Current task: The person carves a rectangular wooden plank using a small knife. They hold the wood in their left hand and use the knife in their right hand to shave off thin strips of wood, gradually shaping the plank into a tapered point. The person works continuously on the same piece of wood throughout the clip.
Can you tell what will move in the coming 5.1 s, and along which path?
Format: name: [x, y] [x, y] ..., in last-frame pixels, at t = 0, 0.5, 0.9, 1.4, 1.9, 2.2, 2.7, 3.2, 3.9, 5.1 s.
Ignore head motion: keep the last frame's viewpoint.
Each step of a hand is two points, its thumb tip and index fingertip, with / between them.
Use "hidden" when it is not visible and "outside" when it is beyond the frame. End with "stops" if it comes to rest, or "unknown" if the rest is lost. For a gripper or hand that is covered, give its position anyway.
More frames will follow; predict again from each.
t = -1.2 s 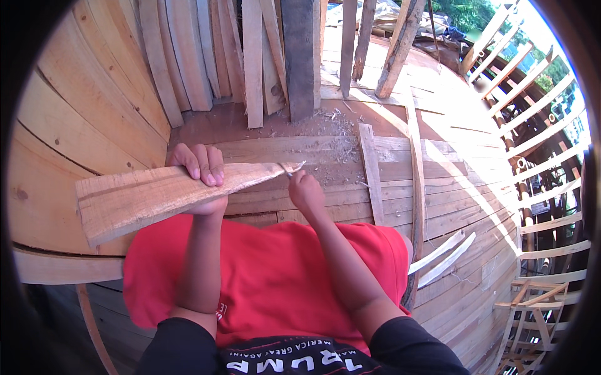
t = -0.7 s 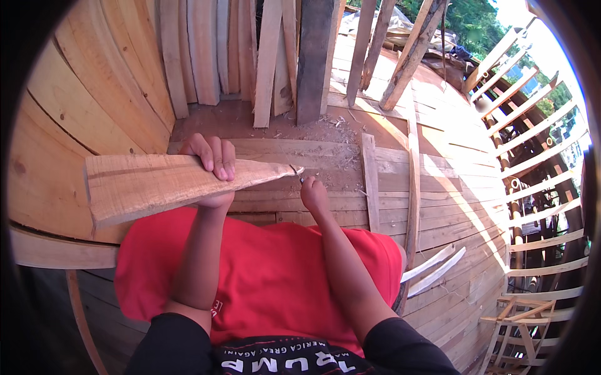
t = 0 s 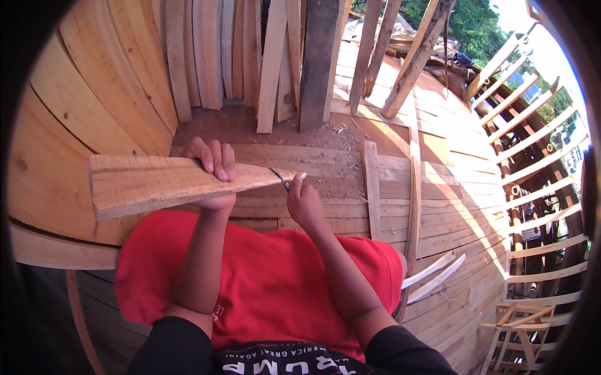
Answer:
tapered wooden plank: [188, 182] [194, 173] [195, 176] [188, 177] [181, 178] [184, 174] [184, 172] [191, 173] [203, 178] [202, 178]
small carving knife: [285, 185] [309, 183] [309, 181] [304, 182] [287, 188] [292, 184] [287, 185] [328, 174] [301, 172] [303, 169]
left hand: [168, 165]/[206, 166] [171, 156]/[207, 160] [172, 164]/[210, 163] [178, 159]/[206, 166] [168, 158]/[201, 165] [164, 156]/[195, 161] [167, 153]/[194, 161] [176, 147]/[196, 160] [187, 151]/[207, 166] [161, 160]/[185, 168]
right hand: [299, 178]/[295, 196] [314, 181]/[311, 195] [313, 180]/[312, 192] [313, 182]/[313, 195] [301, 183]/[300, 197] [304, 181]/[304, 193] [305, 178]/[303, 195] [319, 173]/[319, 181] [304, 177]/[305, 196] [304, 172]/[307, 194]

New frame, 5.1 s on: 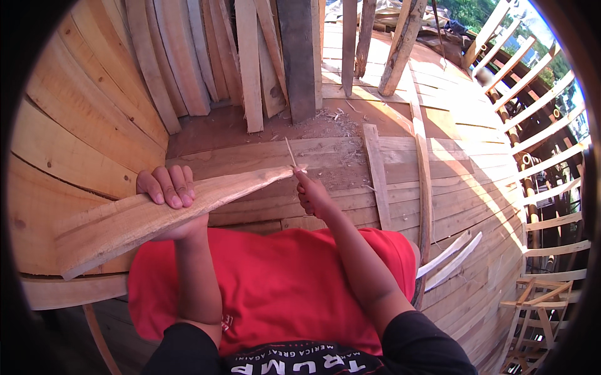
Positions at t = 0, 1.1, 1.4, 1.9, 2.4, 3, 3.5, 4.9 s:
tapered wooden plank: [177, 208] [185, 201] [185, 206] [179, 210] [182, 207] [190, 214] [188, 215] [183, 216]
small carving knife: [296, 166] [311, 177] [322, 184] [319, 180] [316, 160] [319, 162] [317, 173] [317, 167]
left hand: [132, 201]/[159, 201] [95, 202]/[114, 211] [85, 199]/[108, 219] [76, 206]/[100, 233] [85, 218]/[115, 229] [97, 220]/[134, 231] [98, 220]/[134, 226] [90, 222]/[123, 229]
right hand: [298, 168]/[304, 191] [318, 174]/[324, 202] [328, 182]/[333, 210] [326, 181]/[327, 207] [322, 167]/[316, 176] [321, 167]/[326, 187] [322, 167]/[323, 194] [321, 170]/[324, 194]

